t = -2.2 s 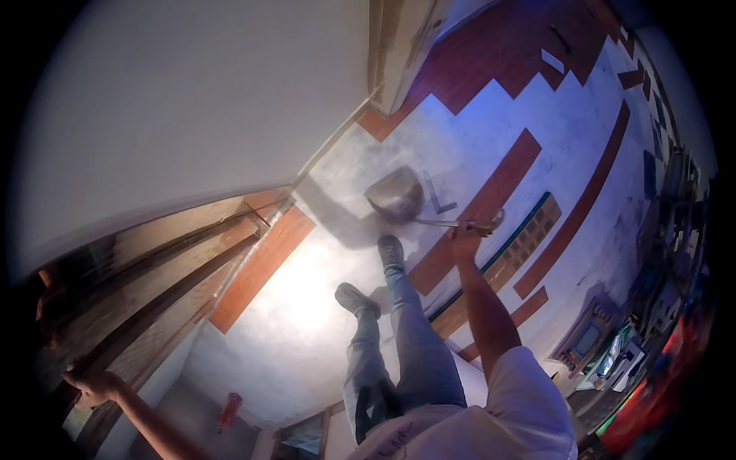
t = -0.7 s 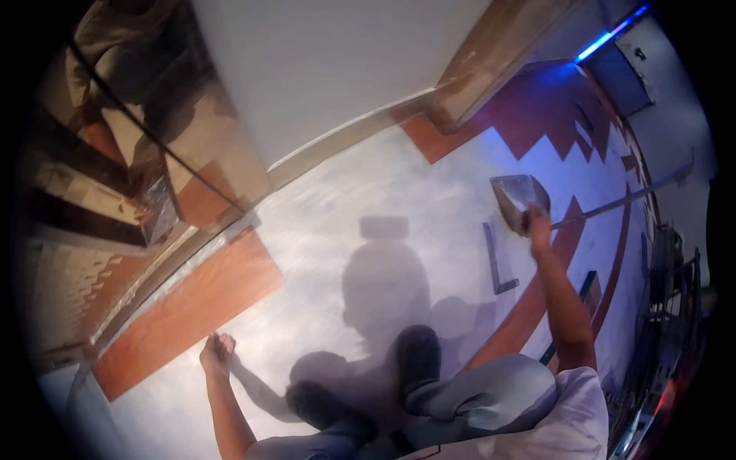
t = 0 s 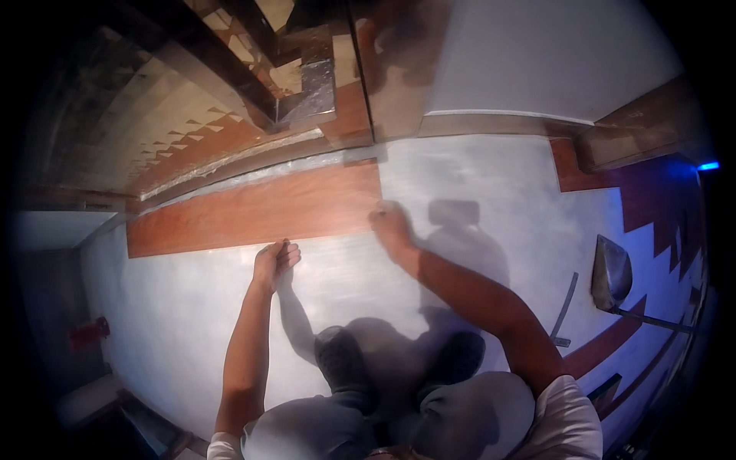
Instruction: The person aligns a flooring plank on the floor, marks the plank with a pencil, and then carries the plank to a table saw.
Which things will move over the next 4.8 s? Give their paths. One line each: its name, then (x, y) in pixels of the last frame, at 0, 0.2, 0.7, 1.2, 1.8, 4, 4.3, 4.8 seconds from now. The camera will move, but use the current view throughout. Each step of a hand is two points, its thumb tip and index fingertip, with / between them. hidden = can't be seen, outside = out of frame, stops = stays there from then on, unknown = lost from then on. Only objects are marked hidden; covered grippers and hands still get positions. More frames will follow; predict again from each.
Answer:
reddish wood-grain flooring plank: (259, 210) (256, 207) (283, 247) (429, 271) (582, 220) (574, 185) (572, 170) (563, 167)
left hand: (279, 240)/(289, 243) (268, 237)/(279, 240) (209, 271)/(216, 261) (238, 278)/(243, 267) (289, 236)/(293, 223) (312, 228)/(321, 219) (312, 221)/(320, 213) (312, 219)/(322, 210)
right hand: (373, 214)/(379, 205) (374, 210)/(373, 212) (389, 274)/(394, 271) (517, 247)/(511, 242) (527, 213)/(516, 219) (539, 193)/(532, 206) stops

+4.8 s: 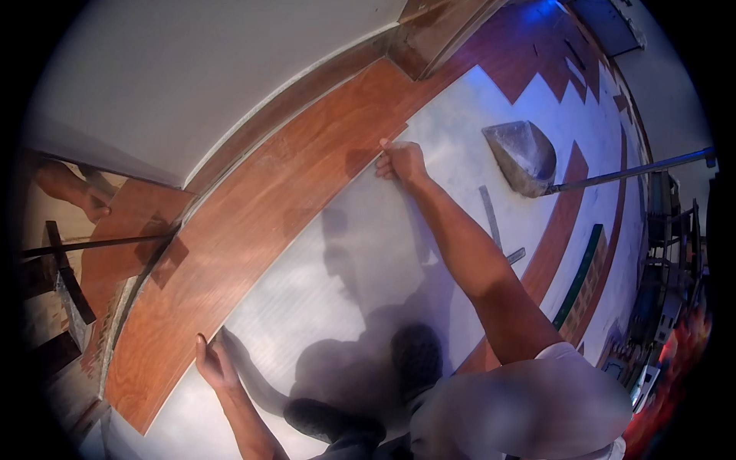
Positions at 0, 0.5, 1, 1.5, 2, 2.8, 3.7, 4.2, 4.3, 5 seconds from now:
reddish wood-grain flooring plank: (244, 223) (252, 232) (253, 242) (256, 249) (251, 242) (269, 213) (266, 214) (259, 242) (260, 242) (247, 246)
left hand: (196, 338)/(200, 321) (209, 332)/(211, 323) (211, 324)/(224, 321) (218, 360)/(191, 371) (208, 362)/(186, 373) (184, 373)/(181, 369) (170, 369)/(178, 366) (175, 374)/(179, 373) (176, 372)/(184, 374) (199, 362)/(178, 365)
right hand: (383, 138)/(383, 155) (384, 139)/(388, 154) (387, 135)/(394, 151) (397, 131)/(403, 149) (375, 149)/(385, 142) (359, 173)/(370, 144) (364, 173)/(380, 143) (364, 171)/(377, 141) (367, 170)/(380, 141) (375, 157)/(384, 134)

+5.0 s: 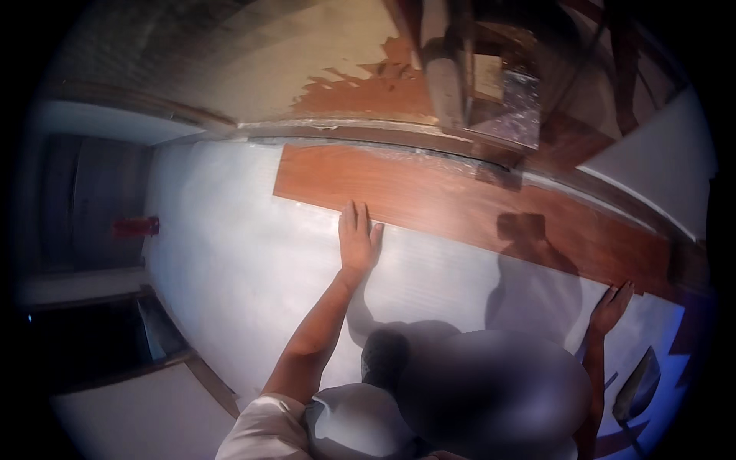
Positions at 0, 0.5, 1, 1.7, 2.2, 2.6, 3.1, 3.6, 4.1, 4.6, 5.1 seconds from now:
reddish wood-grain flooring plank: (471, 207) (471, 203) (485, 216) (492, 201) (492, 201) (492, 201) (492, 201) (492, 201) (492, 201) (502, 202) (496, 199)
left hand: (378, 226)/(359, 205) (363, 219)/(338, 205) (371, 226)/(356, 203) (381, 221)/(363, 193) (399, 258)/(392, 232) (398, 253)/(389, 225) (395, 250)/(387, 224) (463, 233)/(465, 213) (484, 201)/(483, 177) (332, 204)/(343, 213) (329, 193)/(342, 199)
right hand: (616, 286)/(630, 281) (615, 288)/(627, 283) (613, 286)/(629, 281) (596, 305)/(613, 296) (555, 334)/(576, 320) (531, 311)/(550, 294) (563, 364)/(573, 356) (566, 364)/(579, 356) (579, 336)/(590, 325) (612, 302)/(627, 294) (612, 300)/(628, 292)

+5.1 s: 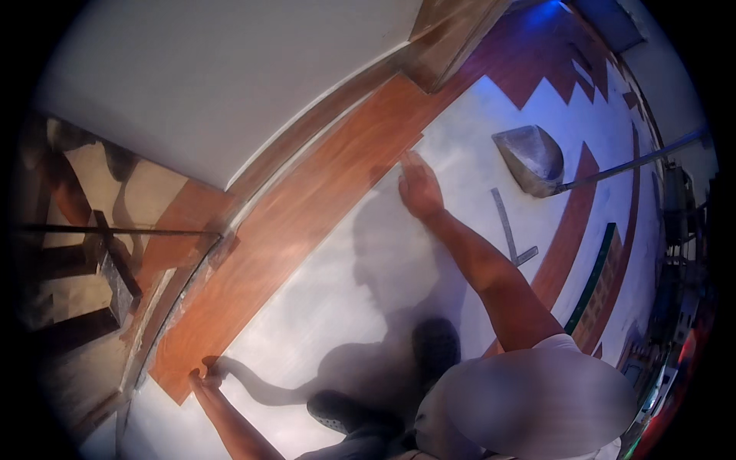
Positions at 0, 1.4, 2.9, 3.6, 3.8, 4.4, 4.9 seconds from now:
reddish wood-grain flooring plank: (279, 227) (273, 230) (268, 223) (268, 223) (266, 222) (273, 222) (269, 255)
left hand: (195, 365)/(203, 359) (194, 375)/(192, 365) (177, 393)/(177, 383) (174, 390)/(175, 379) (176, 388)/(176, 380) (189, 379)/(191, 372) (201, 369)/(201, 362)
right hand: (405, 177)/(408, 155) (404, 181)/(406, 156) (391, 191)/(405, 154) unknown

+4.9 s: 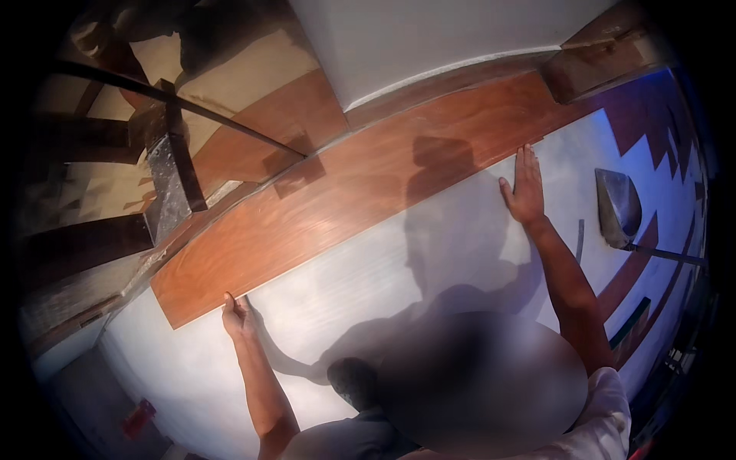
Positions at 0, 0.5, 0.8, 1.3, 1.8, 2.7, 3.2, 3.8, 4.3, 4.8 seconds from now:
reddish wood-grain flooring plank: (336, 195) (336, 195) (334, 195) (342, 194) (365, 176) (423, 134) stops
left hand: (224, 295)/(226, 288) (227, 294)/(230, 289) (230, 289)/(234, 284) (235, 279)/(240, 294) (361, 169)/(349, 146) (280, 292)/(250, 294) (276, 283)/(248, 280) (270, 283)/(238, 285) (268, 281)/(240, 284) (469, 188)/(480, 160)

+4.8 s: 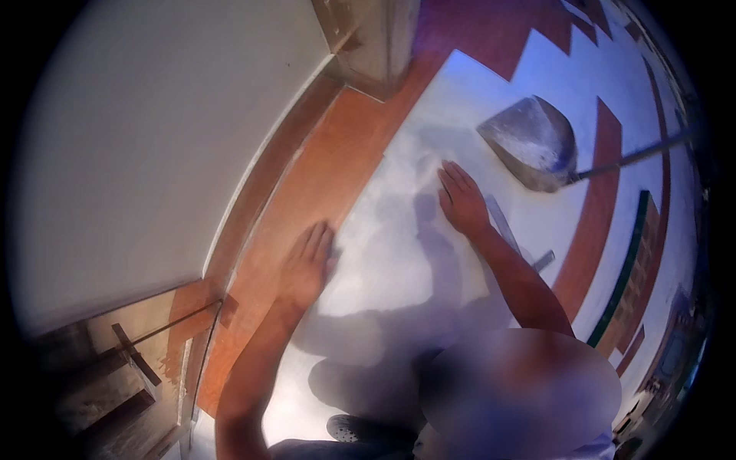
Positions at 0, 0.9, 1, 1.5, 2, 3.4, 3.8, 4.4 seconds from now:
red pencil: hidden hidden hidden (512, 4) (512, 4) hidden (458, 136) (470, 128)
left hand: (334, 260)/(329, 230) (365, 160)/(364, 137) (365, 162)/(363, 138) (408, 145)/(400, 120) (454, 55)/(441, 39) (404, 186)/(401, 170) (301, 282)/(282, 268) (254, 279)/(235, 274)
right hand: (445, 191)/(443, 172) (457, 193)/(460, 172) (472, 182)/(475, 166) (489, 163)/(498, 149) (511, 25)/(515, 22) (438, 156)/(438, 151) (452, 139)/(453, 131) (461, 126)/(462, 118)

